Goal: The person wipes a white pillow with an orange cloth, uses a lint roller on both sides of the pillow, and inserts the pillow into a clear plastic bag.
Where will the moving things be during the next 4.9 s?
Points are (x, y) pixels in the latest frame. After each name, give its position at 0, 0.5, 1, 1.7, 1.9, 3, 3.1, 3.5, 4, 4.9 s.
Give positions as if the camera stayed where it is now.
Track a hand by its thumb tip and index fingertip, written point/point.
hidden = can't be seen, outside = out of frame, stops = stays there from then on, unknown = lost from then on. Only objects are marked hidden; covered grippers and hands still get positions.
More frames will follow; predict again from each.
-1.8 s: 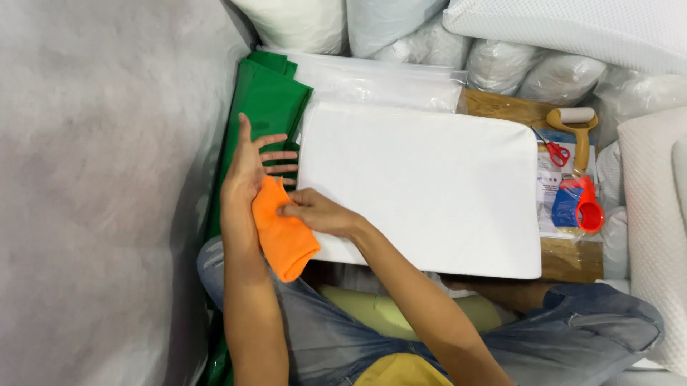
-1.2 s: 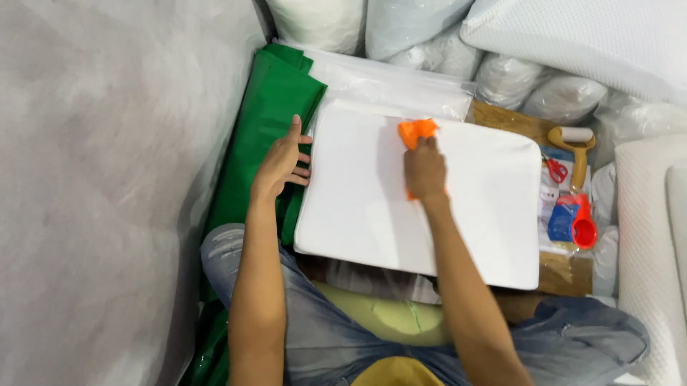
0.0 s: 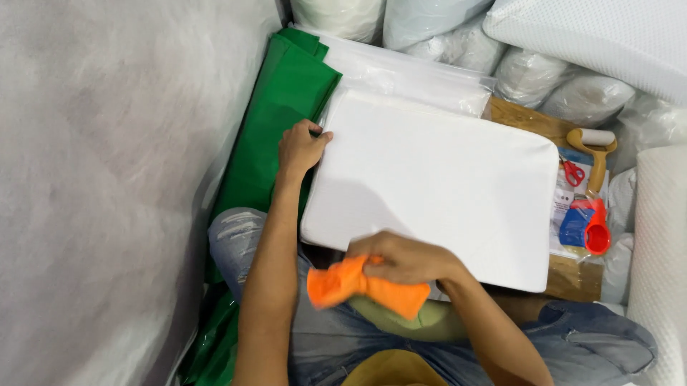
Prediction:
orange cloth: (365, 285) (350, 209) (377, 148) (393, 259) (407, 182) (363, 238) (384, 185) (320, 195) (404, 188) (420, 194)
left hand: (329, 134)/(318, 133) (327, 136)/(317, 133) (330, 136)/(318, 135) (338, 144)/(319, 135) (337, 143)/(319, 133) (337, 143)/(318, 138) (336, 142)/(318, 138) (328, 144)/(317, 136) (371, 180)/(320, 124) (315, 139)/(298, 136)
right hand: (359, 265)/(344, 275) (354, 206)/(346, 203) (400, 157)/(382, 140) (419, 250)/(397, 242) (425, 188)/(415, 169) (361, 256)/(347, 242) (389, 209)/(384, 175) (336, 213)/(328, 198) (417, 206)/(411, 186) (418, 195)/(424, 186)

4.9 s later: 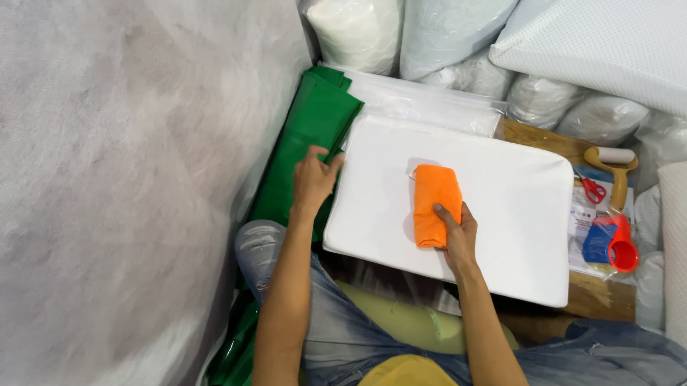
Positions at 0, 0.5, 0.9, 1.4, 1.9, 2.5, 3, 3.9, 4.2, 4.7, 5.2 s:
orange cloth: (436, 205) (438, 125) (360, 154) (369, 150) (427, 223) (436, 139) (558, 170) (540, 263) (458, 199) (360, 124) (329, 207)
left hand: (341, 156)/(326, 154) (338, 141)/(338, 158) (289, 120)/(317, 143) (304, 118)/(328, 145) (337, 133)/(329, 134) (498, 233)/(482, 203) (495, 232)/(485, 201) (508, 238)/(509, 237) (458, 194)/(455, 186) (352, 136)/(353, 121) (327, 230)/(322, 216)
right hand: (433, 205)/(440, 198) (442, 150)/(447, 134) (361, 153)/(362, 142) (373, 167)/(361, 149) (448, 235)/(430, 215) (442, 145)/(433, 135) (569, 189)/(567, 169) (542, 277)/(552, 252) (478, 228)/(497, 214) (433, 233)/(445, 206) (433, 230)/(445, 206)

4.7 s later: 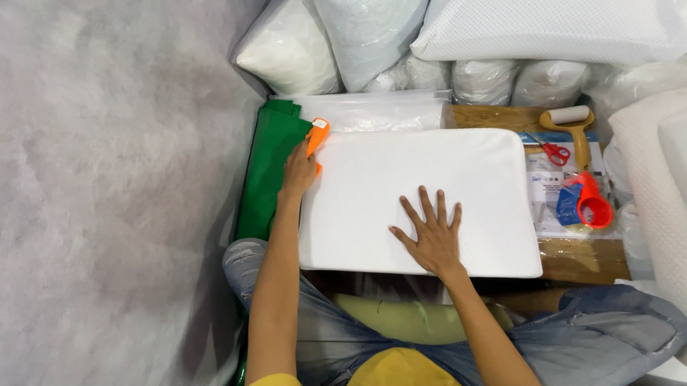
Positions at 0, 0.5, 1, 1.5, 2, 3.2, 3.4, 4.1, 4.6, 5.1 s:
white contour pillow: (419, 202) (419, 202) (419, 202) (419, 202) (419, 202) (419, 202) (410, 206) (429, 146) (419, 221) (406, 208)
orange cloth: (317, 140) (301, 224) (368, 323) (459, 287) (499, 244) (514, 252) (552, 230) (588, 222) (587, 219) (534, 219)
left hand: (311, 154)/(310, 139) (301, 245)/(296, 233) (355, 326)/(359, 314) (443, 296)/(431, 256) (319, 238)/(313, 214) (305, 222)/(293, 211) (309, 201)/(295, 201) (300, 199)/(287, 175) (301, 206)/(298, 197) (315, 204)/(300, 198)
right hand: (390, 228)/(402, 199) (392, 225)/(404, 199) (396, 228)/(405, 196) (464, 277)/(461, 268) (489, 269)/(504, 250) (528, 231)/(522, 231) (525, 202)/(544, 207) (560, 201)/(587, 196) (556, 204)/(566, 213) (504, 209)/(530, 192)

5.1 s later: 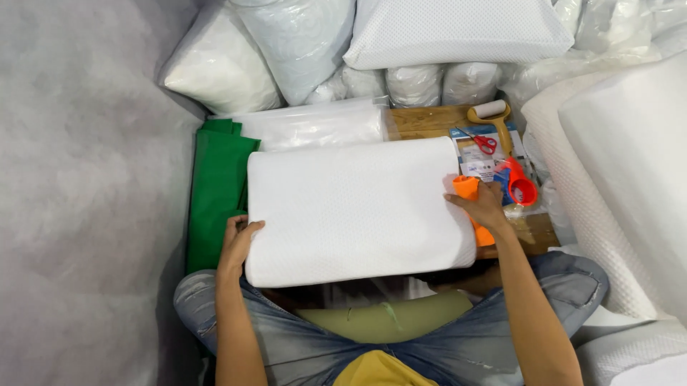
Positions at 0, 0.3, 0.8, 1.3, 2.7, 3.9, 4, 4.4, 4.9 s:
orange cloth: (472, 206) (471, 207) (305, 249) (467, 209) (433, 133) (463, 208) (467, 231) (467, 329) (486, 252)
left hand: (267, 222)/(251, 218) (267, 222)/(249, 217) (275, 234)/(249, 215) (272, 236)/(249, 215) (270, 217)/(247, 214) (266, 220)/(247, 218) (264, 219)/(247, 218) (266, 219)/(247, 217) (262, 230)/(245, 223)
right hand: (446, 200)/(466, 182) (464, 209)/(476, 186) (300, 270)/(289, 249) (478, 226)/(475, 209) (438, 155)/(434, 127) (466, 223)/(465, 197) (472, 247)/(468, 219) (479, 312)/(446, 292) (488, 253)/(495, 234)

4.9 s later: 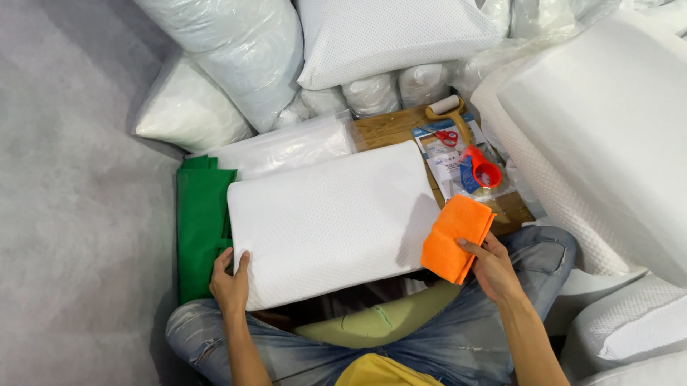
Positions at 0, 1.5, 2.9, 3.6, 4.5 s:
orange cloth: (457, 238) (399, 125) stops
lint roller with tan handle: (450, 113) (450, 111) (371, 154) (257, 182) (398, 172)
left hand: (247, 254)/(231, 251) (247, 256)/(233, 260) (251, 238)/(225, 218) (257, 234)/(238, 228) (242, 227)/(239, 224)
right hand: (457, 239)/(464, 220) (457, 125)/(459, 126) (391, 151)/(382, 145) (288, 177)/(275, 168) (423, 170)/(411, 161)

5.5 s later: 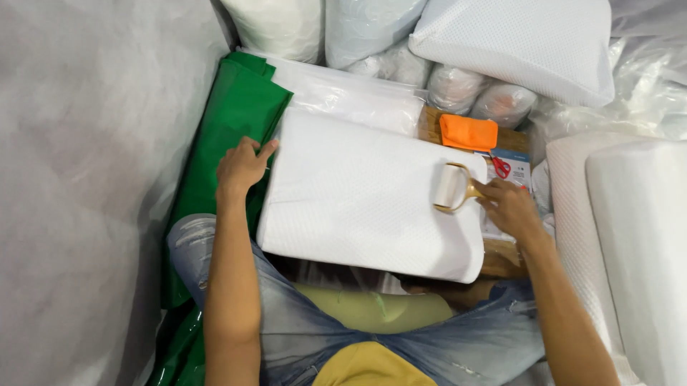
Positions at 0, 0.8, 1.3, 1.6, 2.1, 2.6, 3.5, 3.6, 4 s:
lint roller with tan handle: (460, 189) (388, 199) (308, 188) (426, 210) (497, 252) (327, 225) (493, 284) (470, 284) (330, 269)
left hand: (276, 141)/(256, 153) (266, 138)/(263, 146) (275, 150)/(261, 146) (281, 161)/(266, 149) (284, 174)/(268, 154) (281, 178)/(266, 157) (290, 183)/(269, 157) (290, 186)/(270, 159) (287, 189)/(269, 158)
right hand: (479, 199)/(471, 184) (404, 206)/(397, 189) (329, 195)/(319, 178) (445, 218)/(436, 201) (515, 261)/(510, 243) (345, 232)/(336, 217) (508, 300)/(507, 287) (483, 301)/(483, 291) (347, 282)/(343, 280)

